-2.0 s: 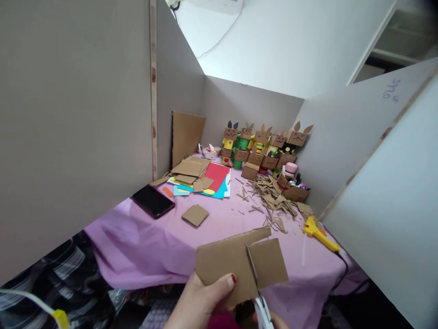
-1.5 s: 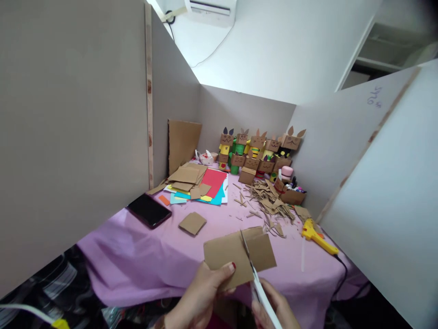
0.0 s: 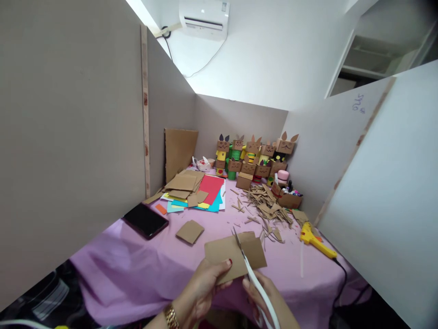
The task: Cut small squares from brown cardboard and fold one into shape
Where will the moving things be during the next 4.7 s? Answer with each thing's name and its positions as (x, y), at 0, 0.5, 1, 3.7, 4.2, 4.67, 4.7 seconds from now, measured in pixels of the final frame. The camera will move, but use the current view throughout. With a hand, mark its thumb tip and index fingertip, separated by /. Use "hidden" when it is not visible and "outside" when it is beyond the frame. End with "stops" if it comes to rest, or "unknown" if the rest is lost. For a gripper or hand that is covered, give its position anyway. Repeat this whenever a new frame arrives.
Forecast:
white-handled scissors: (246, 262) (246, 259) (272, 265) (262, 248) stops
brown cardboard sheet: (224, 256) (224, 253) (206, 234) (187, 181) stops
larger cardboard square: (254, 253) (253, 249) (230, 225) (250, 313) (245, 305) (241, 299) (242, 298)
left hand: (233, 261)/(228, 252) (231, 258)/(227, 251) (211, 240)/(206, 233) (241, 283)/(235, 301) (195, 237)/(192, 223) (191, 235)/(186, 217) (191, 234)/(187, 217)
right hand: (242, 278)/(244, 287) (246, 277)/(242, 284) (265, 282)/(262, 269) unknown

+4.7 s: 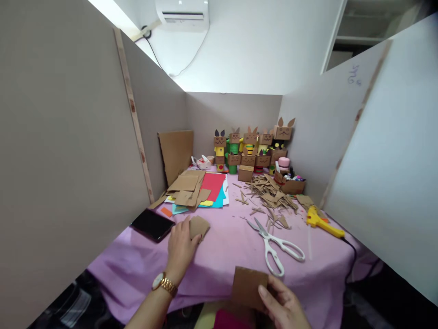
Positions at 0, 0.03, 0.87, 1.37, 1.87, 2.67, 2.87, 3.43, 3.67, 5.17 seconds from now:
larger cardboard square: (249, 288) (250, 287) hidden hidden (257, 282) (235, 236) stops
small cardboard square: (199, 227) (199, 226) (205, 232) (231, 259) (237, 264) (234, 232) (234, 232) hidden hidden (235, 231)
left hand: (197, 233)/(190, 217) (197, 233)/(191, 217) (204, 237)/(203, 227) (228, 262)/(223, 263) (233, 268)/(240, 269) (228, 245)/(227, 225) (228, 245)/(232, 234) (227, 230)/(232, 233) (229, 230)/(233, 234) (237, 241)/(224, 229)

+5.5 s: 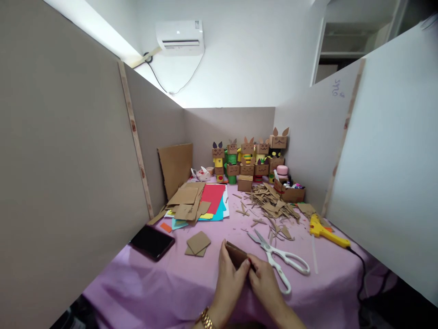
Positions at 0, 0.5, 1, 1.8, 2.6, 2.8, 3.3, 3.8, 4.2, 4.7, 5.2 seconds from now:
larger cardboard square: (237, 255) (238, 259) (236, 254) (237, 256) (250, 267) (247, 269) (241, 267) (238, 261) stops
left hand: (244, 261)/(225, 242) (230, 259)/(235, 260) (231, 258)/(236, 257) (229, 258)/(234, 251) (225, 276)/(236, 263) (229, 262)/(226, 247) (237, 266)/(240, 265) (237, 258)/(239, 260) (233, 250)/(238, 257) (232, 248)/(236, 252) (237, 255)/(235, 254)
right hand: (248, 268)/(237, 268) (246, 261)/(240, 256) (245, 249)/(238, 253) (244, 249)/(240, 250) (252, 264)/(248, 274) (252, 272)/(247, 282) (252, 272)/(245, 261) (246, 251)/(241, 259) (244, 247)/(243, 262) (245, 260)/(242, 249) (247, 259)/(240, 253)

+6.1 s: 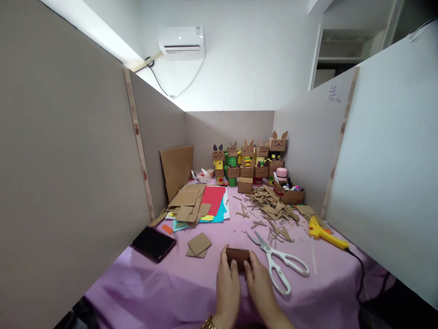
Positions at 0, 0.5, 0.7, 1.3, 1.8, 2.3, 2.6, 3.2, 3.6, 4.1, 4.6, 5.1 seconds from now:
larger cardboard square: (238, 259) (238, 260) (239, 260) (239, 261) (238, 258) (236, 250) (234, 252) (235, 250) (235, 251) (236, 250) (240, 248) (240, 249)
left hand: (233, 258)/(228, 245) (230, 254)/(232, 250) (230, 252)/(234, 252) (231, 250)/(236, 257) (236, 252)/(234, 259) (234, 248)/(234, 251) (234, 249)/(234, 249) (231, 246)/(230, 240) (230, 243)/(233, 242) (233, 243)/(232, 247) (241, 250)/(238, 248) (240, 249)/(237, 248)
right hand: (248, 259)/(241, 255) (245, 262)/(241, 257) (244, 260)/(240, 259) (247, 251)/(240, 256) (247, 246)/(247, 261) (245, 244)/(244, 258) (243, 243)/(242, 255) (242, 241)/(241, 254) (242, 242)/(241, 254) (239, 249)/(239, 242) (238, 253)/(241, 249) (240, 254)/(243, 252)

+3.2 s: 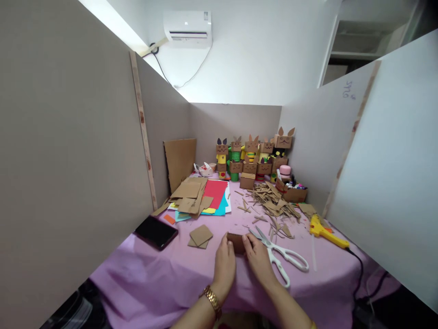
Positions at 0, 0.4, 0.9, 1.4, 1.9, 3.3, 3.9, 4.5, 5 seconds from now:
left hand: (233, 238)/(232, 232) (232, 236)/(235, 235) (235, 236)/(234, 239) (242, 243)/(239, 241) (241, 242)/(238, 241) (226, 248)/(224, 229) (232, 253)/(233, 246) (232, 249)/(230, 251) (232, 258)/(231, 247)
right hand: (244, 235)/(242, 247) (245, 235)/(242, 247) (240, 242)/(240, 235) (239, 245)/(242, 243) (241, 247)/(244, 245) (239, 247)/(241, 246) (239, 249)/(242, 249) (236, 248)/(237, 245) (236, 248)/(237, 247)

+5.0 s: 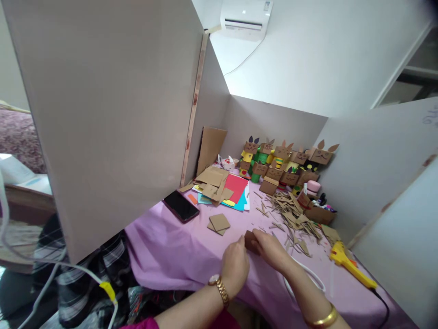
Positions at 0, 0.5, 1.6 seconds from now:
left hand: (248, 249)/(248, 239) (249, 246)/(246, 241) (247, 237)/(245, 238)

